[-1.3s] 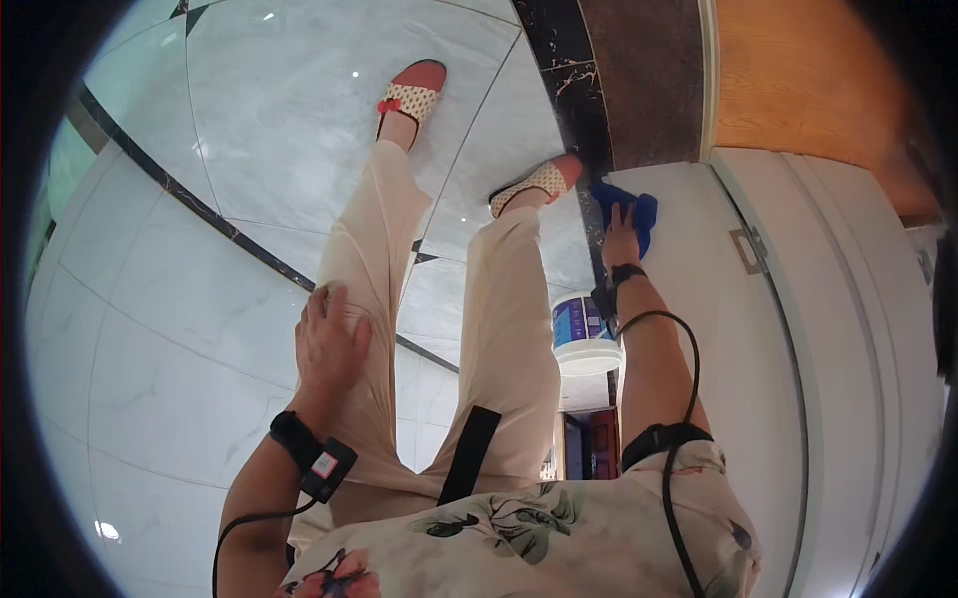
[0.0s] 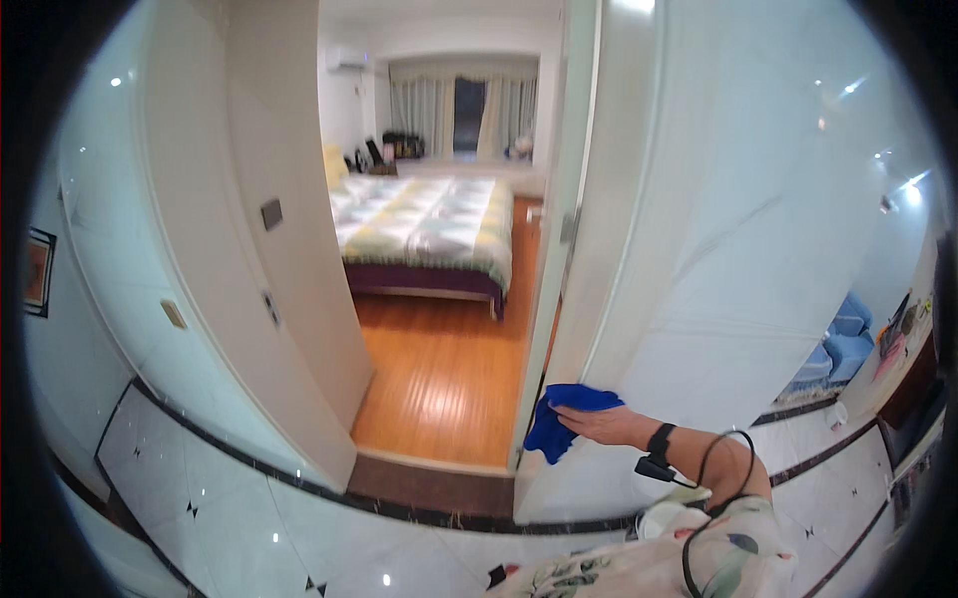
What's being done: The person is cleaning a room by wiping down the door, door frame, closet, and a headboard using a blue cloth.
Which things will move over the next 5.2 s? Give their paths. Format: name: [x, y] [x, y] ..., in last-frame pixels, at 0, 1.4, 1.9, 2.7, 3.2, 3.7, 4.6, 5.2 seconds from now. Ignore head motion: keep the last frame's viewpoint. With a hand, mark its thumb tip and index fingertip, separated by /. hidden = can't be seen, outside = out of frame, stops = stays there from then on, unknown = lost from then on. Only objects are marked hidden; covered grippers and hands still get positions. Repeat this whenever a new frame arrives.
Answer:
blue cloth: [563, 416] [344, 533] [235, 359] [218, 273] [190, 187] [317, 429] [363, 354] [382, 275]
left hand: outside [314, 522]/[322, 516] [226, 469]/[232, 463] [231, 540]/[238, 543] [236, 545]/[240, 546] [264, 534]/[265, 531] [361, 336]/[369, 344] [385, 266]/[390, 256]
right hand: [574, 422]/[555, 414] [336, 506]/[333, 504] [236, 340]/[229, 350] [231, 276]/[226, 274] [194, 183]/[187, 171] [319, 419]/[319, 417] [377, 345]/[375, 347] [390, 258]/[388, 259]

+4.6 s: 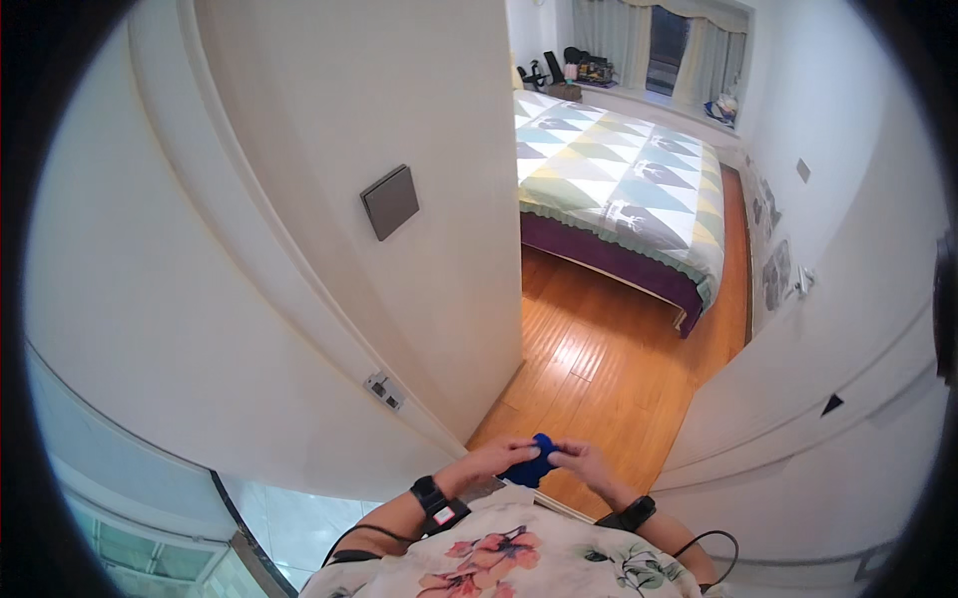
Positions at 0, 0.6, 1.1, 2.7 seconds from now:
blue cloth: [531, 462] [590, 339] [626, 286] outside
left hand: [536, 444]/[543, 447] [599, 322]/[605, 292] [590, 295]/[586, 297] [475, 129]/[464, 105]
right hand: [554, 452]/[548, 443] [610, 309]/[605, 307] [635, 253]/[633, 264] outside

